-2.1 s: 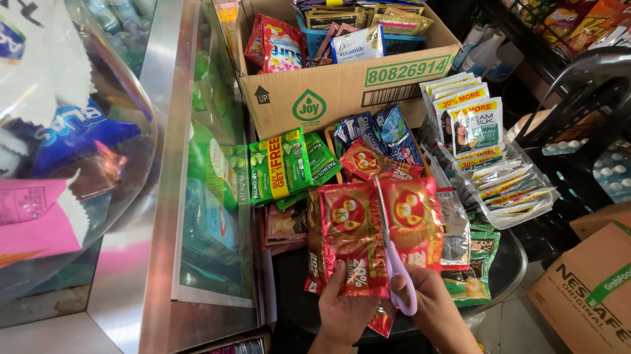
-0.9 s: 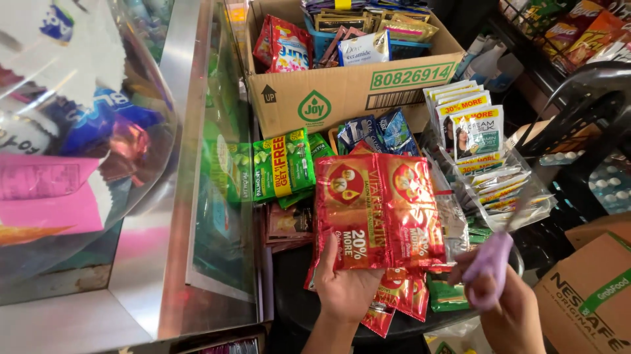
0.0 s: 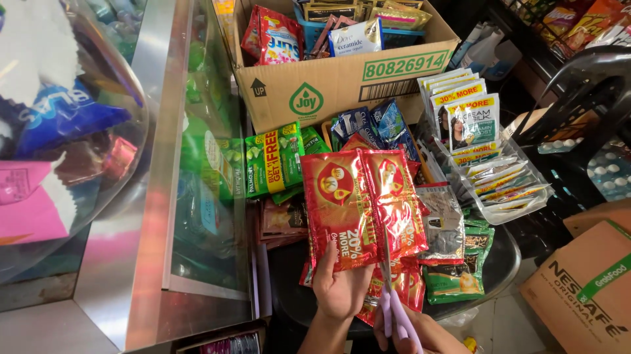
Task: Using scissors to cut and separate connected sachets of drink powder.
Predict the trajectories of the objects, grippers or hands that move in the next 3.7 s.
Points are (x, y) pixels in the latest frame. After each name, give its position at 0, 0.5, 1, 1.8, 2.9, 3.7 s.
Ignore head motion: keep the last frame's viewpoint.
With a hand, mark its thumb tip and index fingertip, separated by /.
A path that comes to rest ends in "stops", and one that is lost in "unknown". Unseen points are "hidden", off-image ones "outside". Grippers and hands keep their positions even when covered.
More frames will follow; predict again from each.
lilac-handled scissors: (390, 295) (389, 291) (387, 291) (391, 274) (397, 248) (424, 208)
bunch of connected red sachets: (363, 207) (363, 205) (364, 202) (376, 215) (378, 220) (361, 224)
left hand: (329, 243)/(346, 215) (328, 240)/(350, 209) (322, 238)/(346, 204) (332, 248)/(358, 218) (340, 254)/(371, 232) (344, 250)/(368, 226)
right hand: (401, 328)/(376, 311) (404, 333)/(375, 310) (386, 322)/(389, 333) (395, 308)/(386, 320) (407, 275)/(395, 298) (426, 237)/(406, 253)

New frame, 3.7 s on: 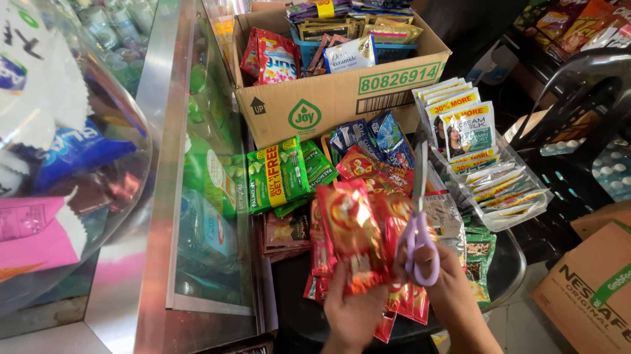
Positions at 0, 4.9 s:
lilac-handled scissors: (418, 218) (384, 310)
left hand: (341, 262)/(364, 238) (328, 258)/(353, 231)
right hand: (420, 248)/(403, 264) (378, 344)/(378, 353)

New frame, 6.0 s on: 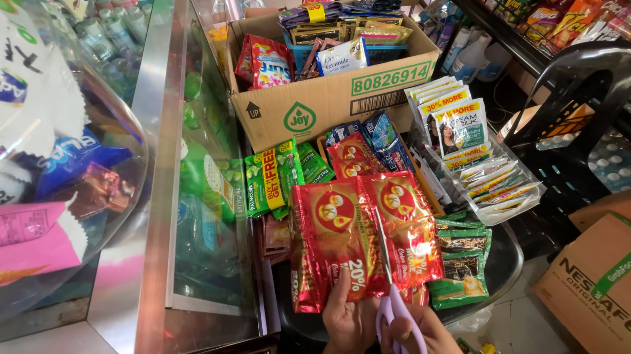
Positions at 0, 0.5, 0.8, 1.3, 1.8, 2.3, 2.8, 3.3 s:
lilac-handled scissors: (392, 292) (396, 286) (392, 282) (396, 282) (401, 282) (391, 261) (385, 237) (412, 186)
bunch of connected red sachets: (366, 237) (364, 247) (361, 247) (346, 244) (341, 250) (356, 256) (363, 239) (349, 214)
left hand: (340, 274)/(362, 252) (349, 290)/(368, 271) (344, 290)/(367, 270) (325, 271)/(346, 250) (320, 276)/(341, 247) (332, 285)/(353, 257) (337, 269)/(366, 249) (350, 233)/(370, 214)
right hand: (402, 326)/(387, 340) (401, 312)/(400, 307) (400, 308)/(400, 310) unknown

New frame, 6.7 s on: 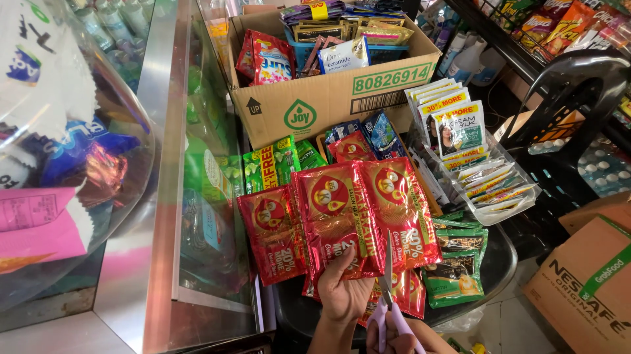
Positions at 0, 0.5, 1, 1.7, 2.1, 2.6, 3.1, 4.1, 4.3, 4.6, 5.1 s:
lilac-handled scissors: hidden hidden (386, 301) (395, 284) (392, 280) (389, 279) (407, 279) (392, 245) (388, 243) stops
bunch of connected red sachets: (340, 218) (336, 219) (336, 221) (347, 236) (345, 242) (340, 244) (333, 242) (346, 246) stops
left hand: (345, 248)/(362, 231) (344, 250)/(349, 221) (346, 252)/(353, 222) (356, 266)/(369, 243) (357, 275)/(365, 248) (354, 270)/(360, 244) (347, 270)/(345, 235) (354, 273)/(372, 250) (352, 276)/(372, 258) (354, 279)/(362, 253) (360, 279)/(373, 258)

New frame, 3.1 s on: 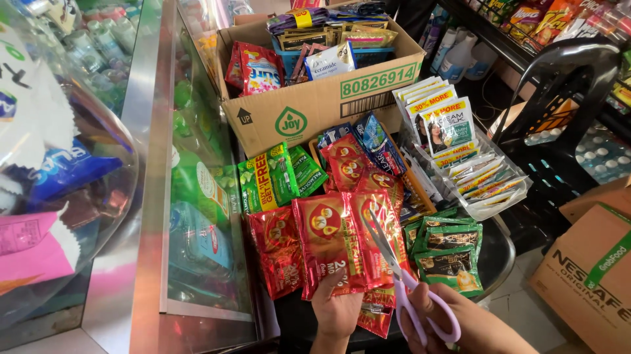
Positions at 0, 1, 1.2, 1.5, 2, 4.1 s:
lilac-handled scissors: (401, 276) (386, 244) (381, 242) (381, 243) (380, 242) (391, 323)
bunch of connected red sachets: (327, 244) (341, 247) (338, 246) (338, 248) (339, 248) (322, 220)
left hand: (342, 270)/(339, 236) (349, 274)/(366, 250) (347, 276)/(367, 258) (351, 279)/(358, 253) (356, 279)/(369, 258) (295, 247)/(316, 221)
right hand: (414, 283)/(403, 316) (404, 243)/(388, 285) (394, 248)/(383, 279) (392, 248)/(382, 282) (377, 249)/(382, 270) (395, 326)/(384, 331)

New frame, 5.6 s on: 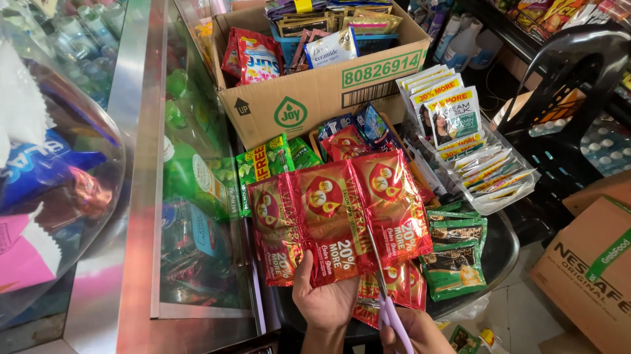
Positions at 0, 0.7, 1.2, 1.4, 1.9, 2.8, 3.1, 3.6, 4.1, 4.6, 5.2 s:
lilac-handled scissors: (386, 301) (389, 289) (384, 275) (380, 272) (376, 267) (391, 270) (387, 252) (375, 236) (364, 232) (364, 230) (392, 217)
bunch of connected red sachets: (335, 220) (339, 225) (335, 235) (334, 237) (331, 239) (322, 232) (323, 235) (327, 238) (322, 238) (323, 237) (315, 215)
left hand: (304, 253)/(329, 220) (314, 256)/(340, 224) (317, 260)/(340, 234) (314, 263)/(334, 237) (310, 262)/(333, 234) (297, 255)/(321, 228) (302, 256)/(326, 229) (304, 261)/(330, 235) (306, 261)/(330, 235) (310, 262)/(335, 237) (323, 224)/(348, 206)
right hand: (382, 342)/(392, 341) (381, 313)/(386, 327) (381, 295)/(383, 315) (381, 286)/(381, 313) (372, 285)/(377, 308) (421, 273)/(399, 328) (420, 255)/(388, 303) (402, 239)/(380, 280) (378, 236)/(364, 269) (376, 238)/(368, 270) (380, 231)/(388, 215)

